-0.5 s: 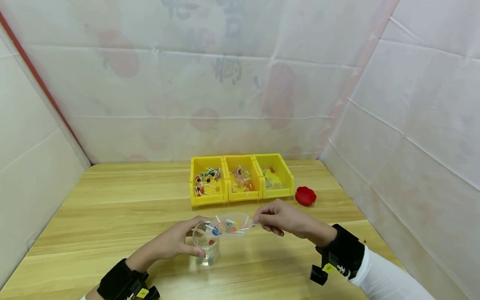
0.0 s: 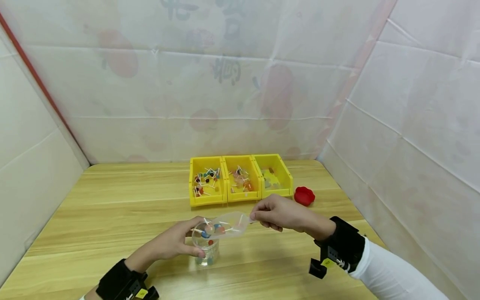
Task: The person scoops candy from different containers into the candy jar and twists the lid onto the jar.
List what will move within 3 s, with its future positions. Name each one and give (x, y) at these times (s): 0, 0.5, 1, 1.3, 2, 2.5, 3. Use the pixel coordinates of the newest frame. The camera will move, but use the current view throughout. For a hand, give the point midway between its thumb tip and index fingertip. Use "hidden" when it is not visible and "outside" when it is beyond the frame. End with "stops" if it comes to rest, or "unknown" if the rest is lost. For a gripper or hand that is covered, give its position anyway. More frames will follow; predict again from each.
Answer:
translucent plastic scoop: (230, 225) (229, 225) (228, 225) (229, 226) (232, 225) (231, 205) (231, 191)
left hand: (212, 241) (212, 240) (213, 240) (213, 240) (213, 238) (199, 206) (193, 187)
right hand: (255, 224) (254, 224) (253, 223) (254, 223) (259, 221) (259, 208) (255, 198)

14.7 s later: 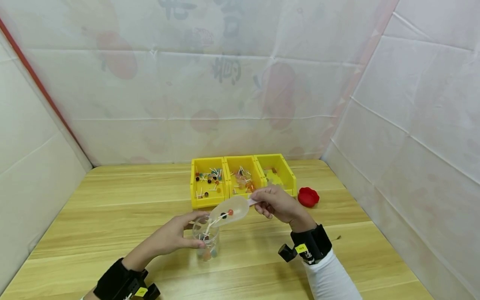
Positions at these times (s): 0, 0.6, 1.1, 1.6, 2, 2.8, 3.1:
translucent plastic scoop: (230, 211) (231, 215) (234, 215) (243, 199) (260, 183) (261, 188) (257, 187)
scoopful of dark and red lollipops: (223, 216) (208, 240) stops
left hand: (210, 230) (210, 231) (211, 231) (209, 228) (202, 210) (191, 187) (191, 185)
right hand: (255, 203) (255, 211) (260, 213) (272, 202) (282, 195) (275, 191) (269, 187)

